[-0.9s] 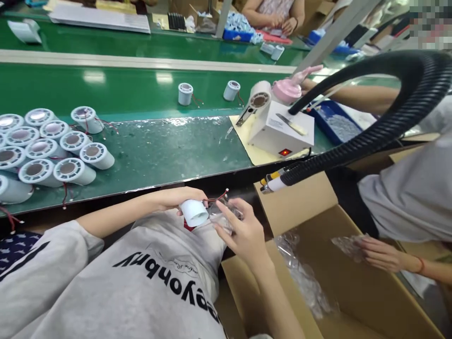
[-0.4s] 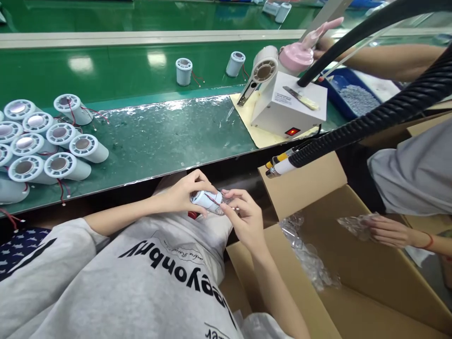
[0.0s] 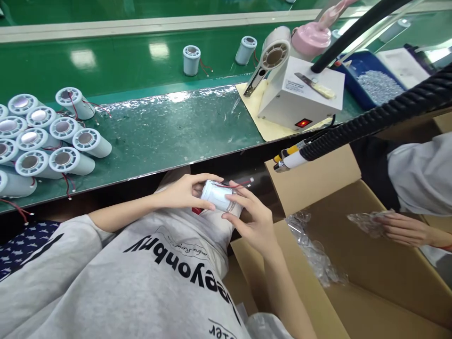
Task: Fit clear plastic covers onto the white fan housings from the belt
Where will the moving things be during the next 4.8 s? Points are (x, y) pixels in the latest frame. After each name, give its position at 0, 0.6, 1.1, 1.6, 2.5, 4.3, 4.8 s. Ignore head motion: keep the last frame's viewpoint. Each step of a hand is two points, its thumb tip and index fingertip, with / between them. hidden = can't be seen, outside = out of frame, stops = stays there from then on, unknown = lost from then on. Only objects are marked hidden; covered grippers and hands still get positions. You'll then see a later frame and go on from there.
white fan housing with wires: (217, 196) (219, 206) (219, 206) (220, 208) (222, 209) (174, 62) (174, 62)
white fan housing with wires: (75, 103) (75, 103) (75, 103) (75, 103) (75, 103) (70, 110) (63, 117)
clear plastic cover: (234, 203) (235, 210) (231, 210) (228, 211) (223, 209) (174, 65) (174, 65)
left hand: (216, 213)/(225, 182) (214, 224)/(233, 191) (213, 224)/(234, 193) (211, 226)/(235, 196) (212, 225)/(235, 192) (93, 121)/(91, 104) (85, 93)/(113, 120)
right hand: (224, 210)/(225, 201) (229, 218)/(230, 199) (237, 206)/(229, 198) (239, 192)/(225, 204) (229, 223)/(227, 199) unknown

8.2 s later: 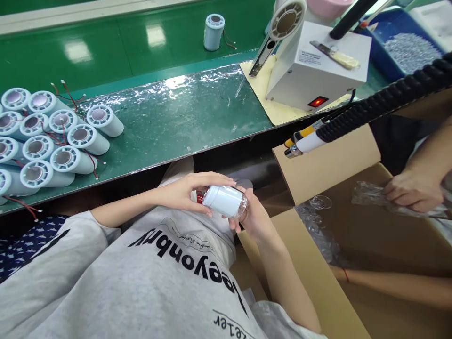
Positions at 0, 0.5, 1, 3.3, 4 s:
white fan housing with wires: (223, 200) (223, 196) (225, 199) (172, 33) (172, 33)
white fan housing with wires: (105, 121) (105, 121) (105, 121) (131, 114) (217, 182)
clear plastic cover: (233, 202) (229, 197) (227, 200) (173, 37) (173, 37)
clear plastic cover: hidden hidden hidden (375, 230) (236, 190)
left hand: (214, 220)/(239, 187) (219, 213)/(235, 180) (213, 214)/(239, 180) (137, 125)/(132, 109) (227, 190)/(227, 178)
right hand: (246, 185)/(230, 199) (239, 217)/(233, 183) (232, 212)/(227, 187) (418, 221)/(342, 217) (221, 195)/(224, 198)

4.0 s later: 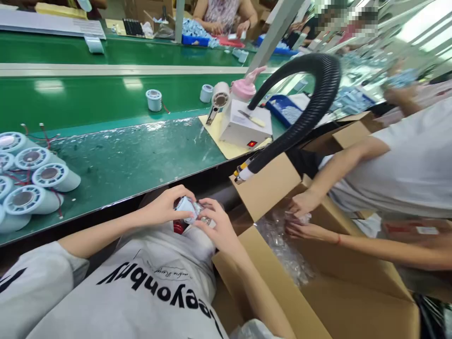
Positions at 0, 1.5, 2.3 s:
white fan housing with wires: (187, 209) (191, 221) (192, 223)
clear plastic cover: (204, 215) (206, 224) (200, 226)
left hand: (195, 215)/(196, 204) (187, 239)/(205, 209) (186, 242)/(204, 211)
right hand: (192, 221)/(195, 223) (199, 233)/(202, 214) (206, 212)/(200, 222)

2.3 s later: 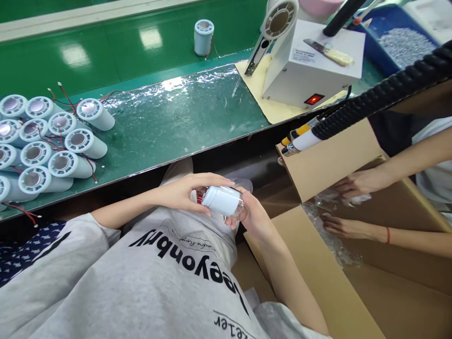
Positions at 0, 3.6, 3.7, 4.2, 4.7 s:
white fan housing with wires: (222, 200) (165, 38) stops
white fan housing with wires: (95, 114) (177, 172) (195, 184) (216, 183) (218, 185)
clear plastic cover: (231, 202) (166, 41) stops
clear plastic cover: hidden (275, 204) (243, 193) (235, 189) (237, 192)
left hand: (214, 218)/(238, 187) (189, 149)/(194, 167) (213, 162)/(211, 178) (220, 200)/(225, 177) (218, 198)/(228, 172)
right hand: (241, 188)/(229, 198) (263, 197)/(255, 184) (237, 204)/(237, 184) (223, 192)/(230, 199) (223, 202)/(228, 187)

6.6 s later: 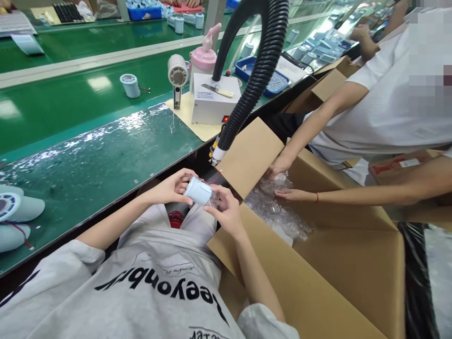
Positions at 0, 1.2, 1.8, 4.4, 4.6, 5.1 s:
white fan housing with wires: (198, 191) (182, 220) (183, 219) (107, 101) stops
white fan housing with wires: hidden hidden hidden (118, 182) (162, 224) (170, 209)
clear plastic cover: (215, 199) (193, 223) (190, 219) (108, 103) stops
left hand: (194, 205)/(198, 179) (174, 242)/(192, 205) (177, 237)/(190, 207) (98, 162)/(119, 174) (170, 203)/(172, 210) (178, 221)/(179, 199)
right hand: (201, 207)/(209, 190) (195, 207)/(194, 217) (202, 205)/(185, 220) unknown

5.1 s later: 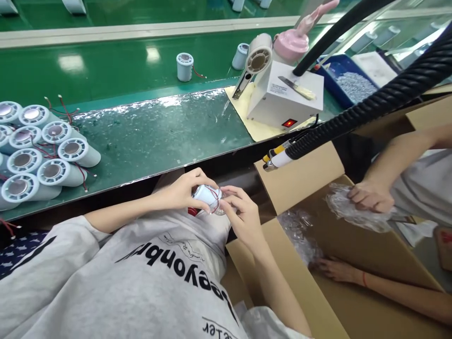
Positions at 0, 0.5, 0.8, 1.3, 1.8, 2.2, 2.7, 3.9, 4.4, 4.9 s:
white fan housing with wires: (207, 197) (208, 202) (210, 200) (211, 204) (225, 188) (252, 176) (235, 199) (227, 212) (228, 207) (249, 173)
clear plastic cover: (221, 201) (223, 205) (226, 206) (227, 211) (240, 199) (261, 188) (249, 207) (238, 218) (234, 211) (249, 178)
left hand: (214, 212)/(217, 191) (205, 217)/(219, 194) (209, 214)/(220, 188) (206, 224)/(224, 191) (221, 203)/(233, 174) (256, 182)/(259, 168) (226, 213)/(246, 189) (217, 227)/(242, 202) (218, 219)/(240, 191) (262, 173)/(261, 166)
right hand: (219, 200)/(216, 209) (222, 202)/(220, 211) (218, 211)/(219, 204) (214, 219)/(220, 204) (230, 203)/(237, 191) (254, 187)/(259, 181) (234, 213)/(242, 200) (246, 206)/(233, 208) (241, 191)/(225, 204) (249, 176)/(240, 173)

